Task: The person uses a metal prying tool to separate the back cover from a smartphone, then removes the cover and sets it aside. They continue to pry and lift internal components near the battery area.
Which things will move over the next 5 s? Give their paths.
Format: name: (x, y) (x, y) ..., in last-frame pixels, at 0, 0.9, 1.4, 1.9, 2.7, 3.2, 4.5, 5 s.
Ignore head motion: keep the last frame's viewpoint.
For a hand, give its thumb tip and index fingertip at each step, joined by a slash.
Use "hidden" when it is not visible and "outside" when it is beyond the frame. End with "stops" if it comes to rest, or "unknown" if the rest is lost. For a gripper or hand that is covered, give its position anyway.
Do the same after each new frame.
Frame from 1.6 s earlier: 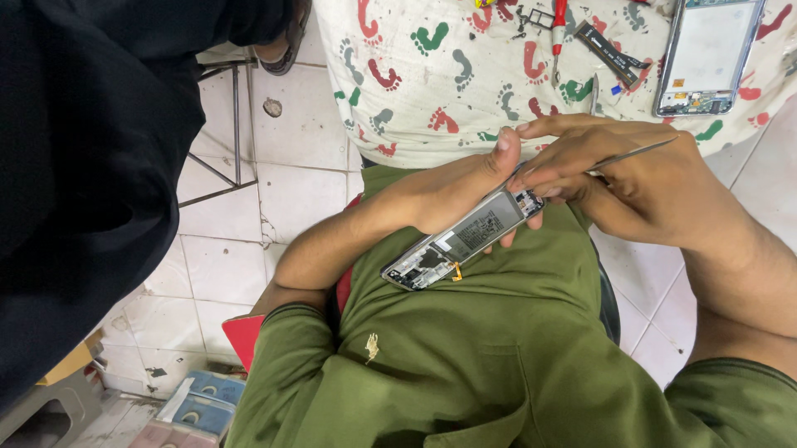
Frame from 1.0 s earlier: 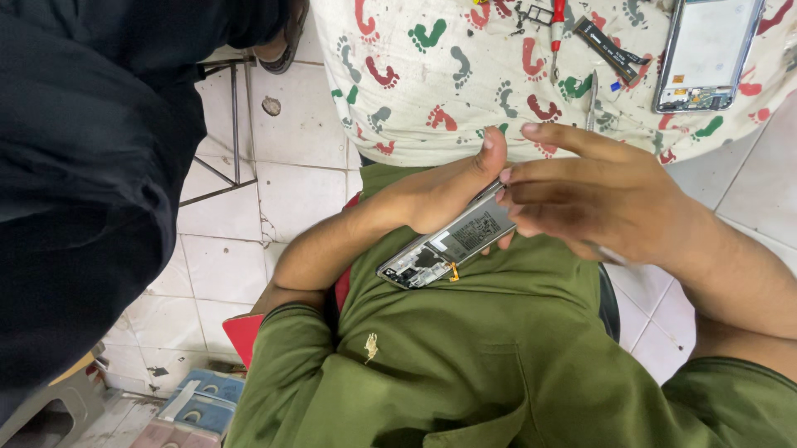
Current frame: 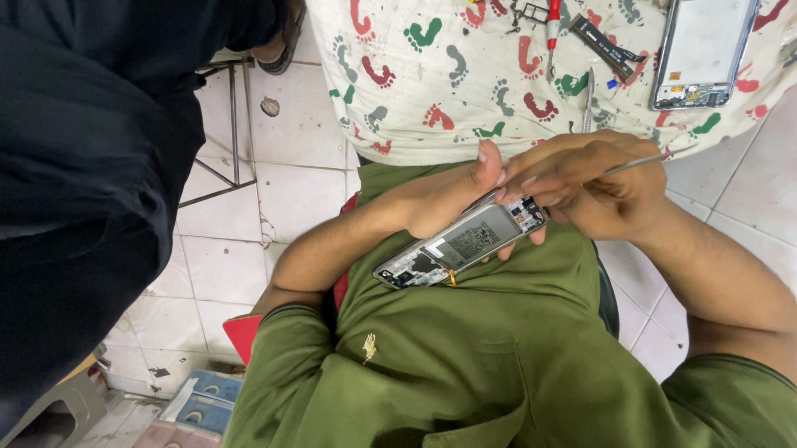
opened smartphone with exposed battery: (461, 241) (490, 131) (469, 142) (471, 143) (469, 143) (467, 142) stops
thin metal prying tool: (613, 169) (683, 160) (613, 191) (585, 229) (573, 235) (601, 196) (593, 218) (568, 234)
left hand: (474, 149)/(557, 194) (327, 47)/(469, 21) (384, 77)/(439, 95) (387, 75)/(442, 99) (384, 75)/(444, 107) (379, 74)/(442, 109) (370, 90)/(446, 126) (375, 78)/(446, 115)
right hand: (551, 188)/(537, 177) (636, 149)/(646, 133) (576, 166)/(576, 160) (548, 182)/(557, 189) (543, 184)/(552, 190) (573, 171)/(575, 170) (561, 177)/(567, 181) (540, 184)/(547, 189)

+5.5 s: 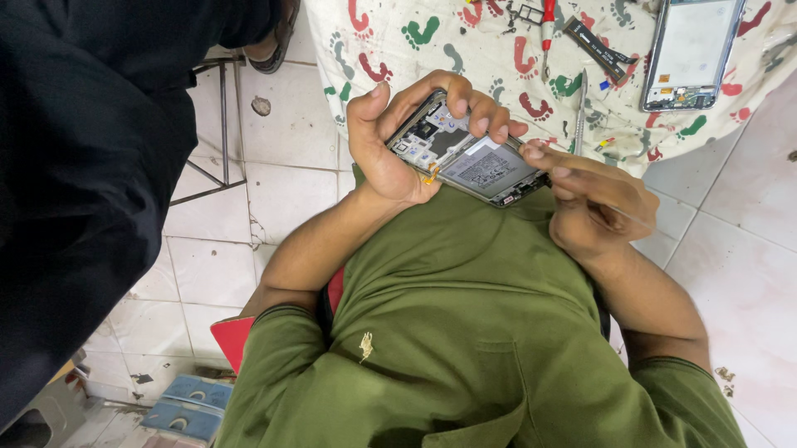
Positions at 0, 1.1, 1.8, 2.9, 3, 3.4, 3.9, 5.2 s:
opened smartphone with exposed battery: (467, 151) (468, 156) (467, 159) (467, 167) (468, 171) (467, 167) (467, 172) (460, 149)
thin metal prying tool: (598, 205) (549, 238) (562, 241) (588, 215) (571, 254) (597, 195) (587, 212) (578, 217)
left hand: (374, 88)/(449, 126) (378, 94)/(472, 129) (381, 99)/(477, 145) (380, 116)/(476, 165) (382, 117)/(477, 166) (380, 117)/(470, 167) (381, 122)/(474, 168) (358, 91)/(444, 126)
right hand: (564, 171)/(564, 169) (526, 180)/(529, 187) (537, 187)/(549, 191) (549, 194)/(562, 192) (534, 200)/(549, 204) (560, 189)/(567, 181) (556, 184)/(563, 187) (541, 169)/(548, 172)

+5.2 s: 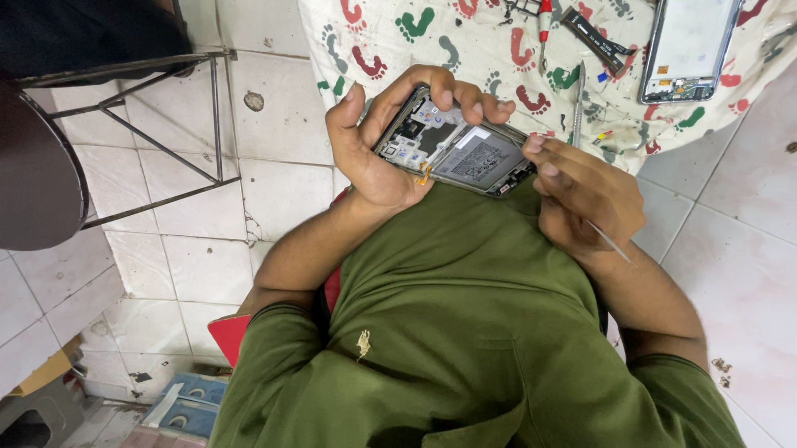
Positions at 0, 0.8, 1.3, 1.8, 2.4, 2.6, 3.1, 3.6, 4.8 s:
opened smartphone with exposed battery: (457, 144) (456, 149) (452, 174) (443, 182) (444, 189) (445, 188) (449, 186) (451, 184) (466, 174)
thin metal prying tool: (578, 213) (565, 231) (574, 246) (582, 247) (594, 264) (634, 243) (642, 218) (641, 213) (611, 221)
left hand: (350, 86)/(439, 121) (357, 87)/(443, 124) (351, 132)/(465, 172) (360, 143)/(490, 180) (363, 156)/(494, 199) (373, 154)/(499, 198) (378, 147)/(497, 199) (384, 140)/(499, 193) (398, 101)/(504, 168)
right hand: (540, 163)/(547, 168) (524, 178)/(532, 185) (524, 207)/(542, 210) (514, 216)/(530, 208) (526, 224)/(541, 214) (541, 211)/(562, 208) (554, 198)/(569, 197) (558, 194)/(567, 183) (547, 177)/(554, 175)

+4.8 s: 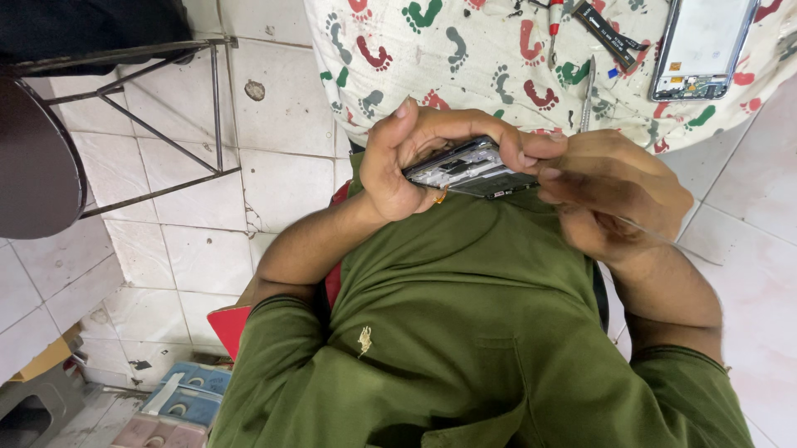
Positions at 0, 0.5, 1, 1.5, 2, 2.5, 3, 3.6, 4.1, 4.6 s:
opened smartphone with exposed battery: (473, 171) (477, 166) (484, 171) (489, 171) (490, 171) (485, 174) (482, 166) (482, 152) (484, 168) (481, 182)
thin metal prying tool: (623, 220) (621, 187) (646, 167) (646, 144) (645, 145) (635, 194) (628, 190) (639, 150) (642, 203) (645, 210)
left hand: (404, 95)/(513, 165) (411, 92)/(509, 163) (427, 96)/(528, 164) (439, 92)/(531, 164) (449, 92)/(534, 163) (441, 96)/(528, 155) (438, 90)/(526, 152) (405, 71)/(510, 132) (422, 96)/(520, 155) (442, 127)/(532, 174)
right hand: (557, 174)/(565, 172) (546, 155)/(561, 155) (571, 171)/(566, 167) (565, 160)/(603, 152) (573, 163)/(603, 160) (555, 179)/(582, 183) (561, 169)/(587, 175) (601, 187)/(645, 108) (582, 170)/(600, 175) (569, 195)/(612, 206)

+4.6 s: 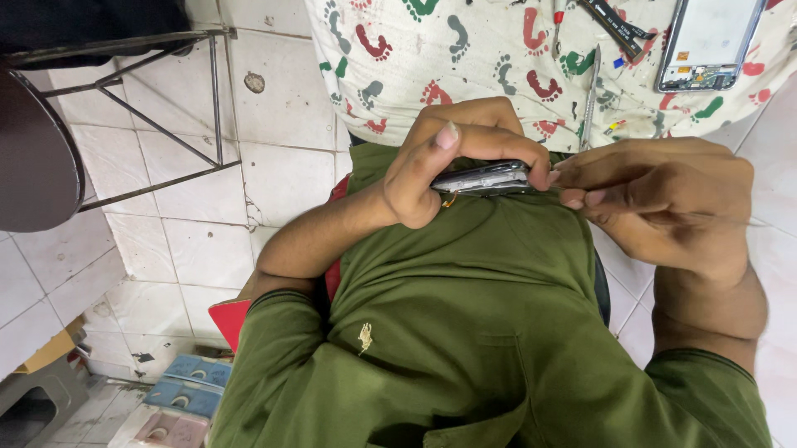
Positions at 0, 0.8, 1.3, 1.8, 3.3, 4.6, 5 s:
opened smartphone with exposed battery: (486, 179) (486, 179) (484, 141) (479, 147) (468, 165) (462, 172) (463, 173)
thin metal prying tool: (654, 209) (664, 188) (639, 266) (579, 210) (598, 232) (625, 208) (601, 230)
left hand: (447, 123)/(538, 171) (449, 117)/(538, 170) (407, 58)/(505, 121) (395, 74)/(502, 118) (412, 94)/(509, 159) (412, 114)/(498, 177) (420, 114)/(507, 176)
right hand: (575, 193)/(619, 205) (591, 191)/(617, 197) (585, 224)/(607, 228) (542, 174)/(588, 197) (549, 198)/(595, 199) (556, 197)/(585, 192) (542, 201)/(579, 204)

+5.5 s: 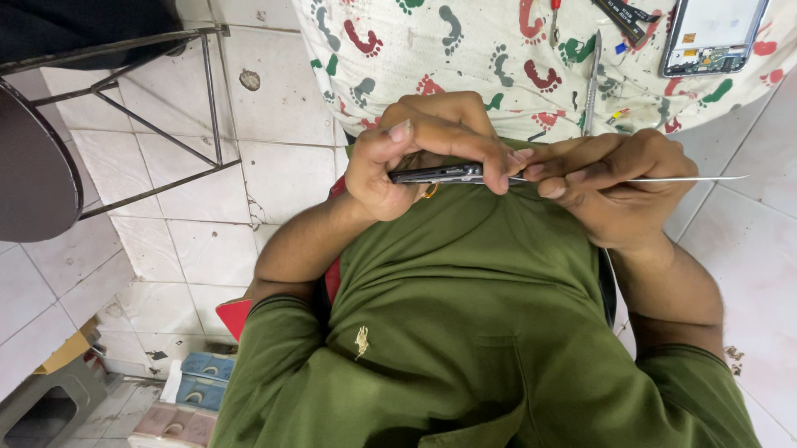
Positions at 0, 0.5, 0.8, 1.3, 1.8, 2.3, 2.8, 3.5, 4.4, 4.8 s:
opened smartphone with exposed battery: (448, 174) (451, 176) (452, 176) (464, 170) (449, 185) (447, 195) (443, 188) (449, 206) stops
thin metal prying tool: (629, 180) (605, 225) (628, 182) (633, 213) (627, 206) (638, 198) (613, 230) (588, 281) (575, 291) (571, 294)
left hand: (398, 118)/(502, 168) (408, 126)/(508, 166) (405, 124)/(509, 166) (400, 106)/(510, 158) (410, 130)/(513, 183) (419, 145)/(514, 194) (402, 155)/(505, 198) (406, 175)/(504, 222) (410, 176)/(509, 221) (409, 175)/(509, 217)
right hand: (554, 175)/(589, 172) (535, 190)/(582, 191) (549, 184)/(572, 184) (571, 189)/(607, 196) (568, 203)/(584, 202) (573, 208)/(589, 202) (545, 208)/(592, 212) (541, 244)/(545, 243) (534, 253)/(548, 254) (527, 250)/(549, 258)

